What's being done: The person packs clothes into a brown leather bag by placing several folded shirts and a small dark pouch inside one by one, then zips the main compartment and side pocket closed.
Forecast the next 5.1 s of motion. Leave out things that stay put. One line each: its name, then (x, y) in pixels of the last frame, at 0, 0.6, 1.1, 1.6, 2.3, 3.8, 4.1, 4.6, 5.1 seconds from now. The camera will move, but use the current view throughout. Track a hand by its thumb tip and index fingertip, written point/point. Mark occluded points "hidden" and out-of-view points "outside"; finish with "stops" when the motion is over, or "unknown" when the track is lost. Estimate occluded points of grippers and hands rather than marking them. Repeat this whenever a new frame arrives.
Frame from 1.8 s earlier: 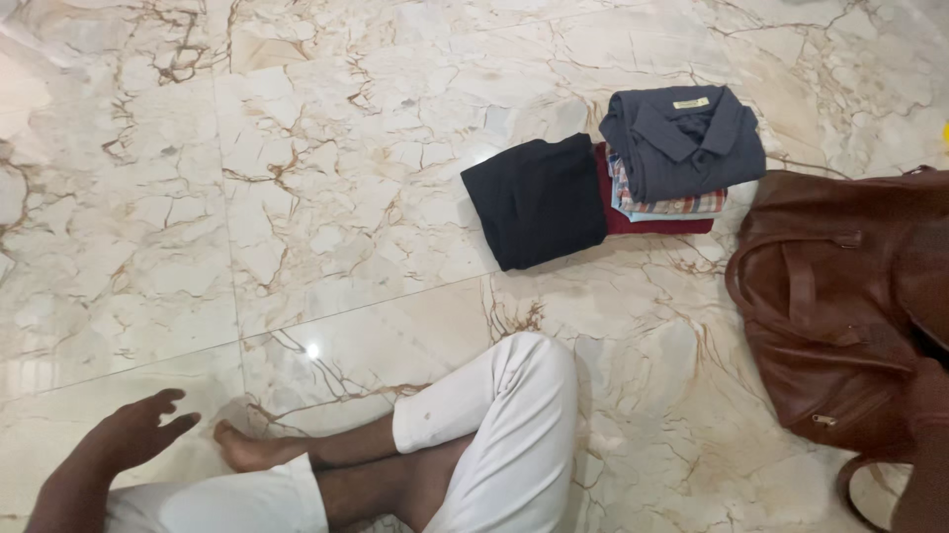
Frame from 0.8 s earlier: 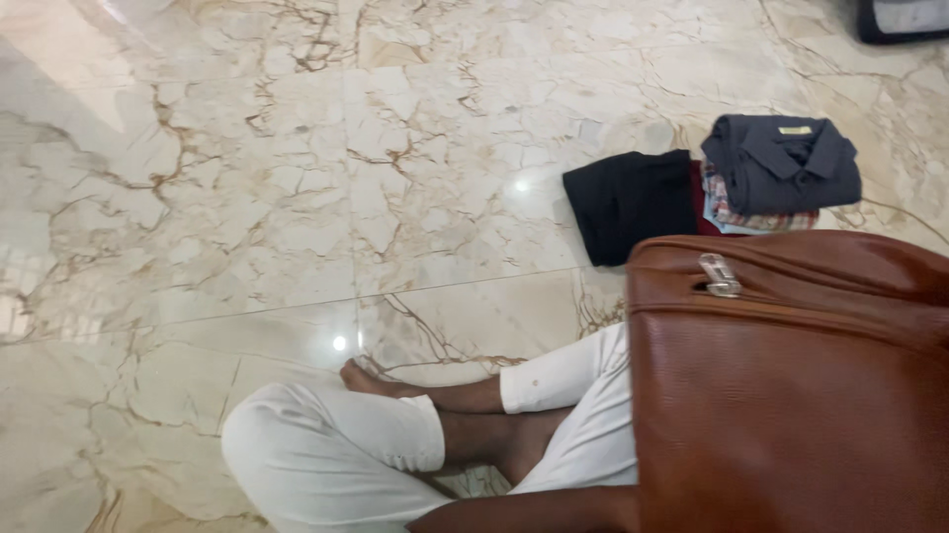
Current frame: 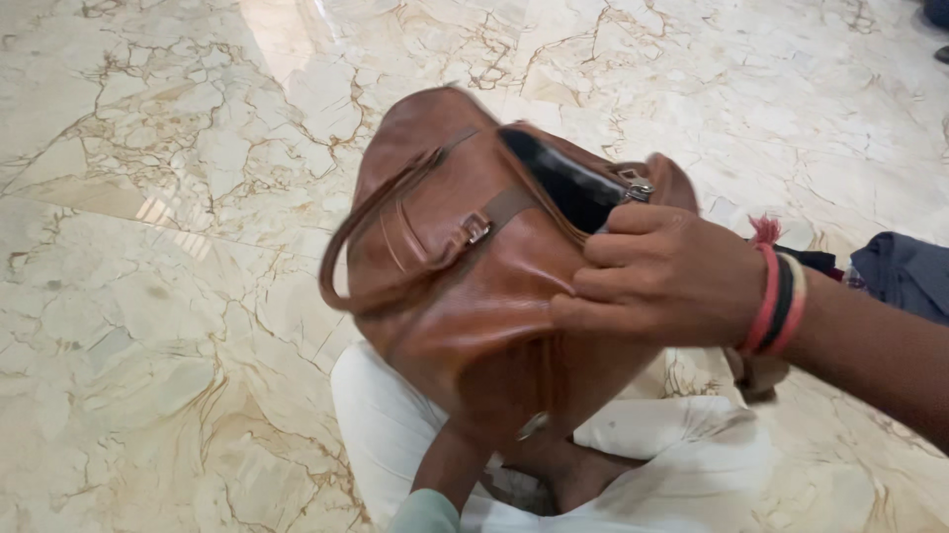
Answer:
brown leather duffel bag: (497, 259) (545, 273) (534, 276) (551, 278) (532, 272) (522, 274) (513, 281) (527, 270) (516, 261)
folded black garment: (808, 262) (808, 262) (808, 262) (808, 262) (808, 262) (808, 262) (808, 262) (828, 236) (555, 250)
left hand: (566, 343)/(555, 295) (527, 283)/(531, 258) (520, 272)/(519, 234) (491, 308)/(476, 300) (494, 293)/(494, 286) (514, 259)/(518, 208) (540, 270)/(537, 241) (565, 213)/(590, 175) (549, 164)/(544, 160)
right hand: (598, 306)/(568, 297) (669, 333)/(653, 294) (581, 299)/(584, 281) (673, 197)/(679, 198) (547, 328)/(535, 315) (720, 364)/(745, 311) (724, 339)/(724, 303) (833, 282)/(874, 264) (600, 307)/(592, 283)

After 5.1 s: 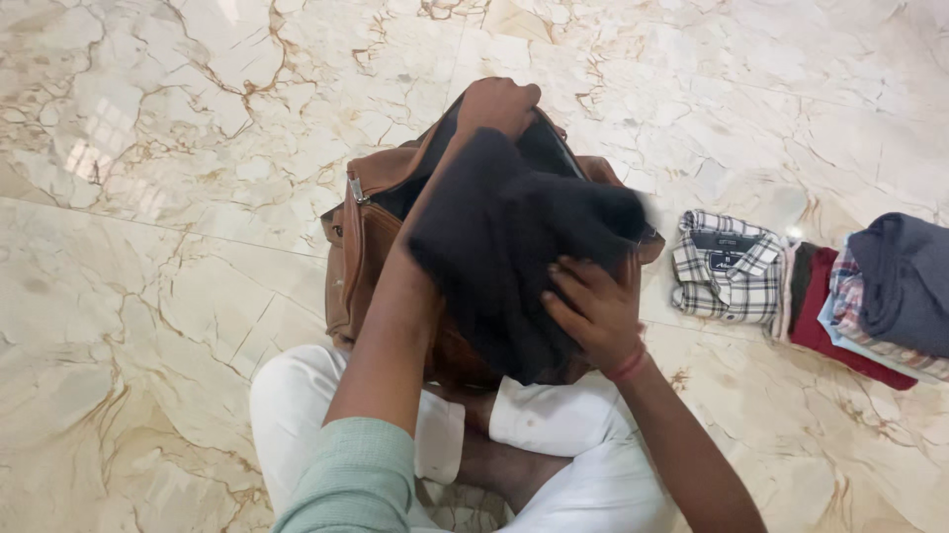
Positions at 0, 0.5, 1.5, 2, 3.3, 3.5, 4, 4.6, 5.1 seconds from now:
brown leather duffel bag: (482, 237) (480, 241) (479, 237) (480, 234) (499, 230) (487, 234) (471, 248) (477, 222) (471, 218)
folded black garment: (522, 252) (540, 201) (503, 214) (505, 212) (489, 278) stops
black and white plaid shirt: (730, 269) (730, 269) (730, 269) (730, 269) (744, 267) (777, 287) (512, 256) (503, 209) (520, 220)
left hand: (526, 113)/(520, 107) (540, 112)/(536, 104) (483, 340)/(473, 328) (453, 334)/(434, 319) (514, 318)/(480, 288) (521, 322)/(496, 290) (537, 377)/(526, 342) (529, 373)/(507, 346) (529, 371)/(509, 346)
right hand: (575, 316)/(566, 290) (550, 233)/(540, 207) (520, 251)/(507, 208) (527, 257)/(509, 219) (769, 286)/(765, 283) (814, 321)/(842, 297) (558, 197)/(550, 195) (533, 140)/(545, 128) (539, 187)/(558, 178)

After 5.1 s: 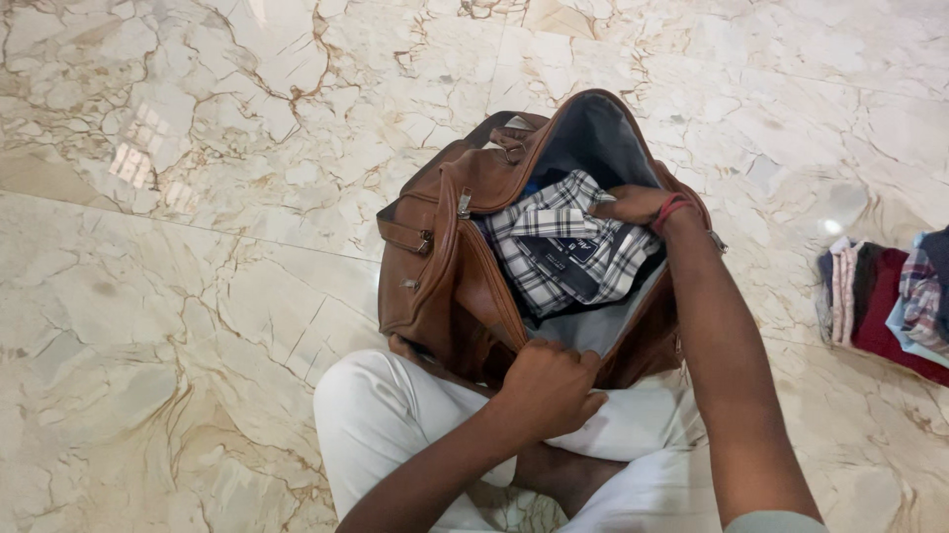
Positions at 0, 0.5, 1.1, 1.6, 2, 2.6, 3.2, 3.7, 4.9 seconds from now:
brown leather duffel bag: (537, 249) (542, 244) (546, 262) (543, 264) (541, 257) (548, 257) (556, 271) (584, 268) (579, 252)
black and white plaid shirt: (571, 244) (570, 226) (575, 222) (587, 243) (579, 244) (575, 251) (588, 267) stops
left hand: (602, 404)/(579, 377) (606, 415)/(580, 391) (603, 420)/(582, 393) (587, 413)/(587, 406) (580, 409)/(580, 400) (583, 410)/(586, 400) (585, 393)/(576, 384) (584, 386)/(575, 375) (579, 385)/(561, 373)
right hand: (592, 212)/(607, 201) (574, 177)/(576, 167) (578, 271)/(553, 214) (597, 301)/(576, 244) (553, 254)/(583, 195) (563, 300)/(585, 216) (600, 305)/(601, 250) (902, 356)/outside outside

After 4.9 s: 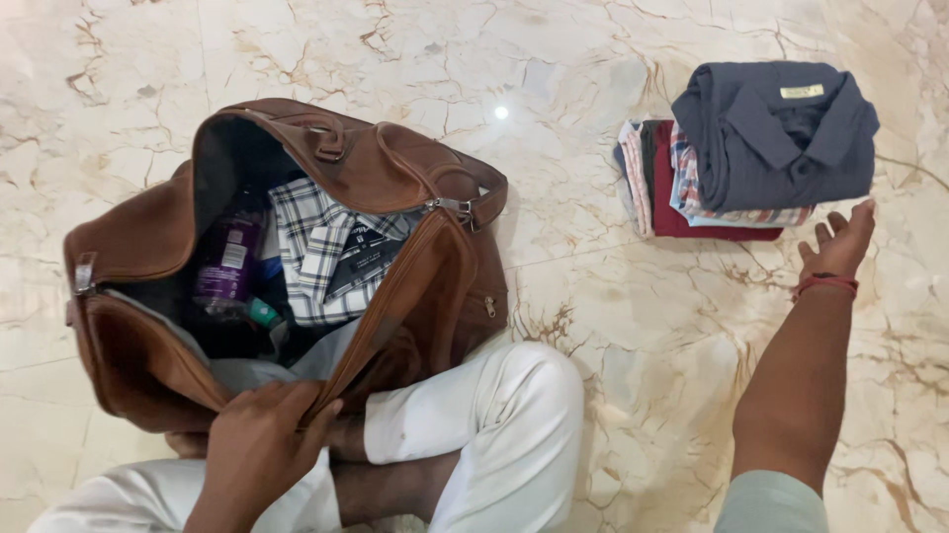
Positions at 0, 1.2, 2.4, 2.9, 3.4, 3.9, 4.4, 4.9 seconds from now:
brown leather duffel bag: (289, 266) (279, 294) (315, 320) (335, 276) (335, 264) (311, 274) (277, 300) (203, 338)
dark gray collared shirt: (778, 133) (623, 213) (601, 192) (391, 232) (199, 268) (212, 270) (200, 256) (252, 256)
red, blue and white checked shirt: (727, 207) (532, 260) (576, 237) stops
maroon shirt with folded clothes bundle: (682, 215) (529, 284) (499, 303) stops
left hand: (336, 406)/(317, 401) (360, 432)/(348, 422) (254, 317)/(237, 303) (229, 262)/(209, 236) (185, 259)/(162, 214) (173, 234)/(143, 176) (211, 353)/(176, 321) (236, 476)/(217, 475)
right hand: (872, 202)/(863, 203) (698, 192)/(696, 194) (647, 233)/(648, 172) unknown

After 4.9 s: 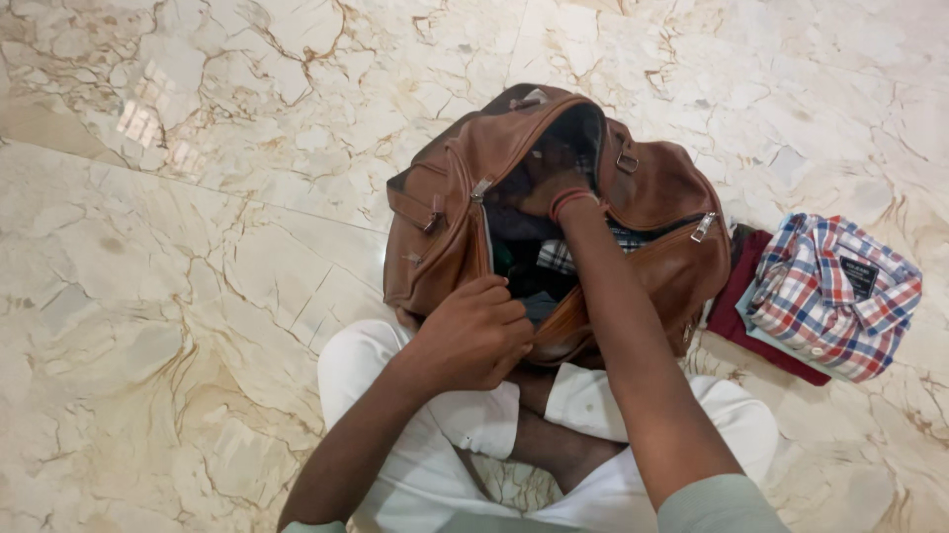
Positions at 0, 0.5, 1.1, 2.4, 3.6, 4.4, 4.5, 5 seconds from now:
brown leather duffel bag: (556, 230) (566, 237) (568, 245) (569, 253) (552, 223) (546, 224) (546, 221) (554, 223)
red, blue and white checked shirt: (836, 295) (836, 295) (843, 287) (796, 127) (564, 264) (559, 267) (561, 266) hidden
left hand: (522, 352)/(511, 343) (519, 327)/(504, 314) (576, 349)/(577, 337) (577, 355)/(580, 346) (627, 404)/(623, 389) (613, 408)/(611, 391) (615, 398)/(610, 388) (621, 420)/(614, 392)
right hand: (496, 201)/(525, 142) (531, 223)/(545, 169) (766, 349)/(821, 300) (829, 231)/(849, 158) (575, 324)/(551, 308) (555, 321)/(560, 316) (555, 319)/(561, 314) (554, 272)/(534, 241)

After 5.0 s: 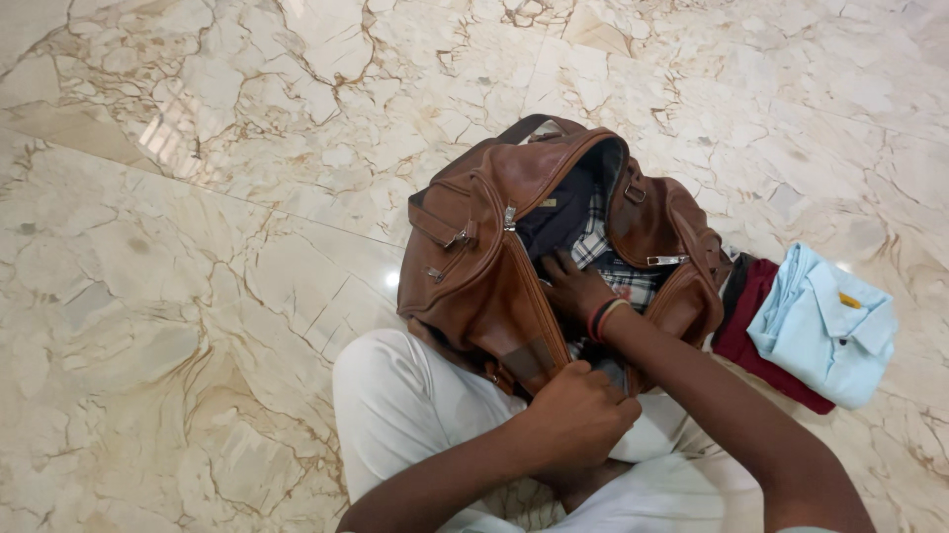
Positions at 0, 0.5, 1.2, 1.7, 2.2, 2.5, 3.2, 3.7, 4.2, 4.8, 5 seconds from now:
brown leather duffel bag: (560, 259) (551, 257) (574, 267) (579, 259) (578, 272) (561, 263) (565, 253) (549, 242) (565, 263) (564, 285) (566, 284)
light blue collared shirt: (824, 324) (824, 324) (816, 317) (820, 311) (931, 214) (568, 275) (553, 288) (548, 293) (558, 281) (559, 304) (559, 304)
left hand: (618, 452)/(612, 424) (616, 425)/(608, 413) (614, 428)/(611, 411) (618, 418)/(611, 404) (621, 419)/(610, 401) (609, 412)/(595, 395) (612, 416)/(591, 409) (617, 410)/(598, 406) (608, 414)/(590, 404) stops
right hand: (552, 305)/(534, 275) (538, 300)/(524, 273) (760, 387)/(822, 323) (793, 357)/(811, 313) (919, 235)/outside (591, 327)/(542, 299) (555, 336)/(529, 289) (513, 324)/(492, 299) (523, 314)/(510, 280) (564, 333)/(563, 315) (587, 334)/(577, 321)

